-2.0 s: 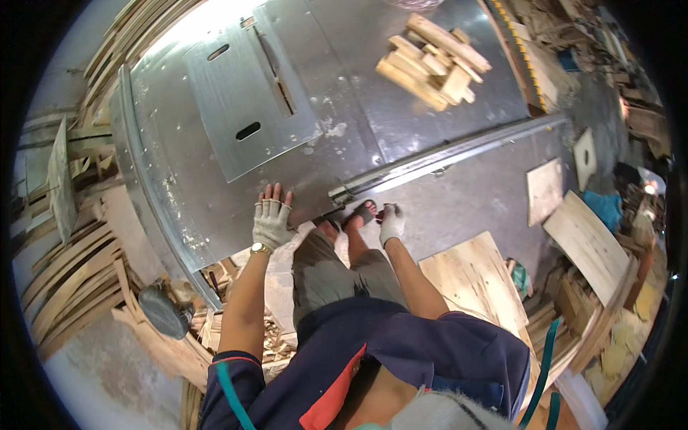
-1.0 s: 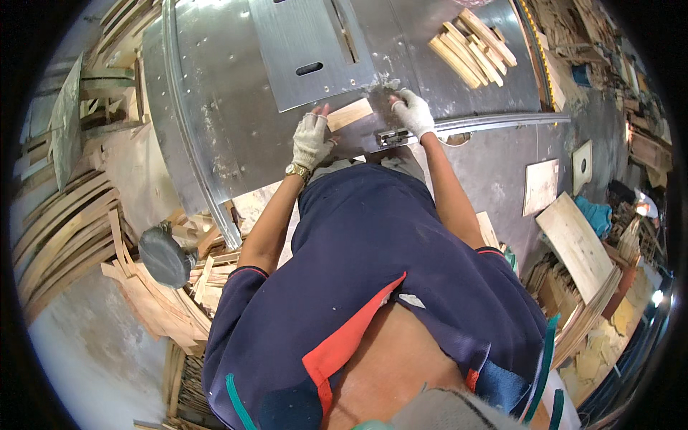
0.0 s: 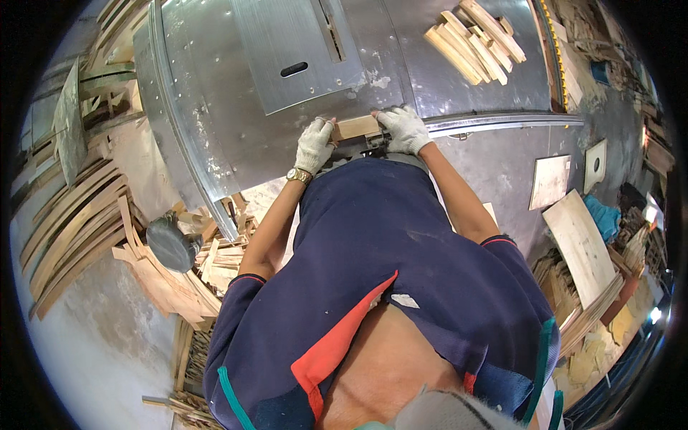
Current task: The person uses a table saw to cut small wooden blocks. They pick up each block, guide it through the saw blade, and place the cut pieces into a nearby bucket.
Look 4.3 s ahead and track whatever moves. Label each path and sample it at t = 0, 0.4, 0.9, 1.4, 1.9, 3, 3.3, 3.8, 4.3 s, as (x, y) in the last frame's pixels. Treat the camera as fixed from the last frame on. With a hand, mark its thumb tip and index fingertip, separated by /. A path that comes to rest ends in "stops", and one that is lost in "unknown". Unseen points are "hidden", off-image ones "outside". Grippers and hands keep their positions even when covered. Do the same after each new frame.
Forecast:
short pale wooden block: (356, 128) (348, 97) (332, 58) (326, 38) (323, 28) (313, 97) (328, 111) (328, 107) (344, 105)
sliding saw table with metal fence: (484, 121) (478, 93) (468, 50) (462, 28) (454, 16) (478, 82) (487, 111) (479, 108) (479, 108)
small cut wood piece: hidden hidden hidden hidden hidden (350, 84) (357, 113) hidden hidden
left hand: (334, 144)/(335, 121) (328, 112)/(324, 94) (312, 71)/(309, 56) (307, 50)/(303, 37) (303, 39)/(299, 27) (311, 109)/(301, 94) (323, 126)/(315, 110) (325, 118)/(310, 105) (337, 113)/(327, 107)
right hand: (385, 144)/(374, 113) (384, 112)/(367, 84) (371, 70)/(354, 44) (365, 46)/(347, 23) (360, 32)/(342, 10) (372, 106)/(359, 79) (364, 122)/(361, 109) unknown

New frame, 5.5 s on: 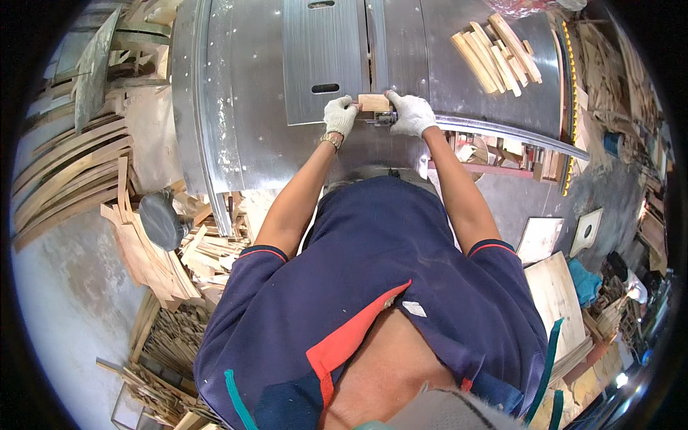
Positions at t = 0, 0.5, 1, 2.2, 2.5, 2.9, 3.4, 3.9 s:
short pale wooden block: (372, 103) (370, 64) (370, 49) (369, 114) (362, 140) (340, 123) (418, 141) hidden
sliding saw table with metal fence: (492, 129) (491, 89) (489, 75) (499, 142) (492, 165) stops
small cut wood piece: hidden hidden hidden hidden (377, 143) (556, 19) hidden hidden
left hand: (360, 105)/(355, 104) (354, 65)/(351, 66) (357, 52)/(352, 51) (357, 115)/(346, 119) (358, 140)/(349, 140) (337, 124)/(332, 118) (417, 146)/(417, 136) (402, 152)/(399, 133)
right hand: (396, 128)/(387, 95) (393, 86)/(386, 57) (393, 68)/(386, 42) (390, 139)/(385, 109) (384, 144)/(381, 132) (546, 39)/(564, 35) (421, 150)/(421, 137) (491, 173)/(492, 175)

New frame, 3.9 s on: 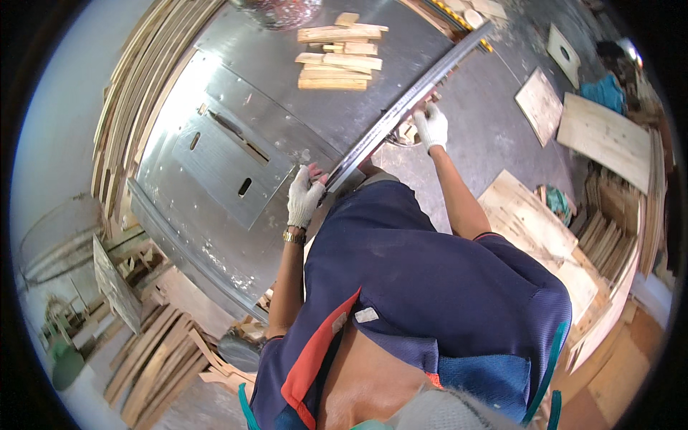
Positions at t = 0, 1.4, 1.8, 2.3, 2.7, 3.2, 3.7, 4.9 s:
tan wooden block: hidden (303, 194) (309, 186) (309, 188) (281, 164) (256, 144) (245, 136) (293, 202)
sliding saw table with metal fence: (409, 101) (409, 101) (403, 109) (403, 106) (373, 80) (341, 59) (328, 52) (390, 84)
left hand: (324, 176)/(314, 165) (303, 214)/(284, 202) (303, 204)/(290, 196) (304, 210)/(290, 198) (278, 183)/(267, 176) (252, 161)/(246, 158) (243, 154)/(237, 150) (297, 215)/(280, 209)
right hand: (415, 110)/(421, 110) (335, 149)/(333, 143) (345, 179)/(323, 158) (343, 183)/(314, 167) (314, 158)/(286, 145) (284, 135)/(262, 125) (272, 125)/(251, 116) (319, 169)/(297, 155)

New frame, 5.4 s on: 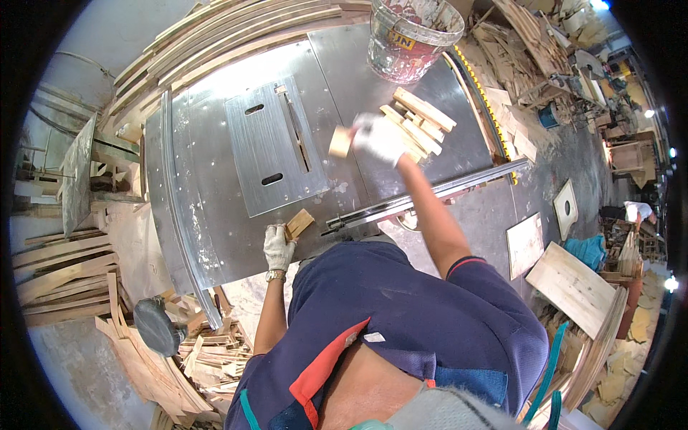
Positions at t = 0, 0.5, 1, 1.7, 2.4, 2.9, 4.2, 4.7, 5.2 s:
tan wooden block: (299, 224) (310, 210) (327, 210) (319, 190) (303, 139) (297, 130) (311, 224) (339, 194) (443, 208)
sliding saw table with metal fence: (435, 192) (435, 192) (434, 193) (426, 173) (409, 123) (403, 113) (434, 196) stops
small cut wood piece: hidden hidden hidden hidden hidden (305, 124) (335, 177) hidden hidden
left hand: (296, 239)/(285, 223) (300, 225)/(295, 211) (312, 225)/(312, 208) (306, 203)/(304, 199) (292, 158)/(289, 150) (288, 146)/(285, 138) (310, 232)/(303, 221) (342, 206)/(332, 194) (346, 224)/(339, 208)
right hand: (357, 138)/(356, 135) (363, 133)/(359, 128) (354, 227)/(338, 196) (348, 205)/(331, 179) (329, 150)/(316, 129) (324, 138)/(312, 117) (345, 174)/(342, 168) (355, 171)/(354, 165) (434, 208)/(441, 209)

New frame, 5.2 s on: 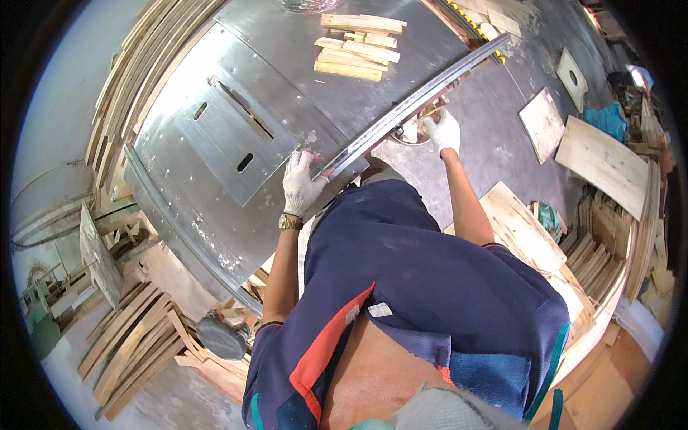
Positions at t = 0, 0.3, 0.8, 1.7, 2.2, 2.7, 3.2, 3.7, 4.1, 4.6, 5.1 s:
long pale wooden block: (371, 53) (372, 51) (292, 165) (303, 176) (283, 153) (254, 123) (243, 111) (241, 115) (279, 155) (301, 179) (301, 178)
sliding saw table with metal fence: (414, 102) (414, 102) (414, 102) (411, 107) (388, 83) (350, 49) (331, 36) (328, 34) (375, 65) (403, 107) (403, 107)
small cut wood piece: hidden hidden hidden hidden hidden hidden hidden (254, 103) (288, 136) (313, 162) outside
left hand: (330, 172)/(315, 160) (317, 175)/(299, 164) (301, 201)/(278, 193) (302, 191)/(293, 179) (285, 172)/(274, 161) (257, 143)/(246, 133) (246, 130)/(235, 122) (244, 136)/(234, 127) (281, 170)/(269, 159) (300, 192)/(291, 182) (301, 188)/(292, 182)
right hand: (419, 116)/(428, 114) (390, 57)/(400, 47) (319, 149)/(317, 138) (342, 172)/(318, 154) (324, 152)/(299, 135) (290, 120)/(270, 105) (277, 106)/(258, 94) (274, 108)/(258, 95) (310, 147)/(292, 129) (311, 152)/(306, 148) outside

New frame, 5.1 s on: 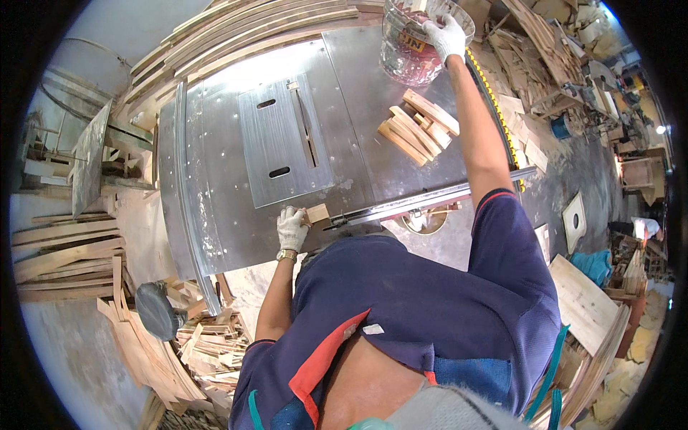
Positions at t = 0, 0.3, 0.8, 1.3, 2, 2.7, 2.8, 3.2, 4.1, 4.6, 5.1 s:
long pale wooden block: (316, 214) (314, 217) (313, 217) (316, 211) (325, 212) (309, 157) (308, 151) (304, 137) (304, 153) (320, 213) (320, 212)
paint-stained plastic bucket: (420, 41) (420, 41) (435, 68) (418, 50) stops
sliding saw table with metal fence: (437, 197) (437, 197) (437, 197) (437, 197) (434, 198) (419, 141) (417, 134) (410, 119) (415, 132) (434, 194) (434, 194)
small cut wood piece: hidden hidden hidden hidden hidden hidden hidden hidden (317, 146) (335, 207) hidden
left hand: (308, 222)/(304, 213) (304, 226)/(301, 215) (304, 228)/(301, 210) (301, 222)/(299, 209) (311, 222)/(308, 210) (298, 168)/(293, 156) (296, 163)/(292, 151) (292, 149)/(288, 137) (297, 164)/(291, 151) (312, 223)/(307, 210) (316, 216)/(307, 209)
right hand: (417, 24)/(431, 22) (419, 49)/(423, 36) (435, 82)/(436, 71) (394, 133)/(398, 114) (352, 225)/(340, 200) (336, 169)/(325, 146) (334, 162)/(324, 140) (329, 146)/(320, 127) (333, 161)/(324, 140) (342, 206)/(340, 196) (427, 99)/(422, 93)

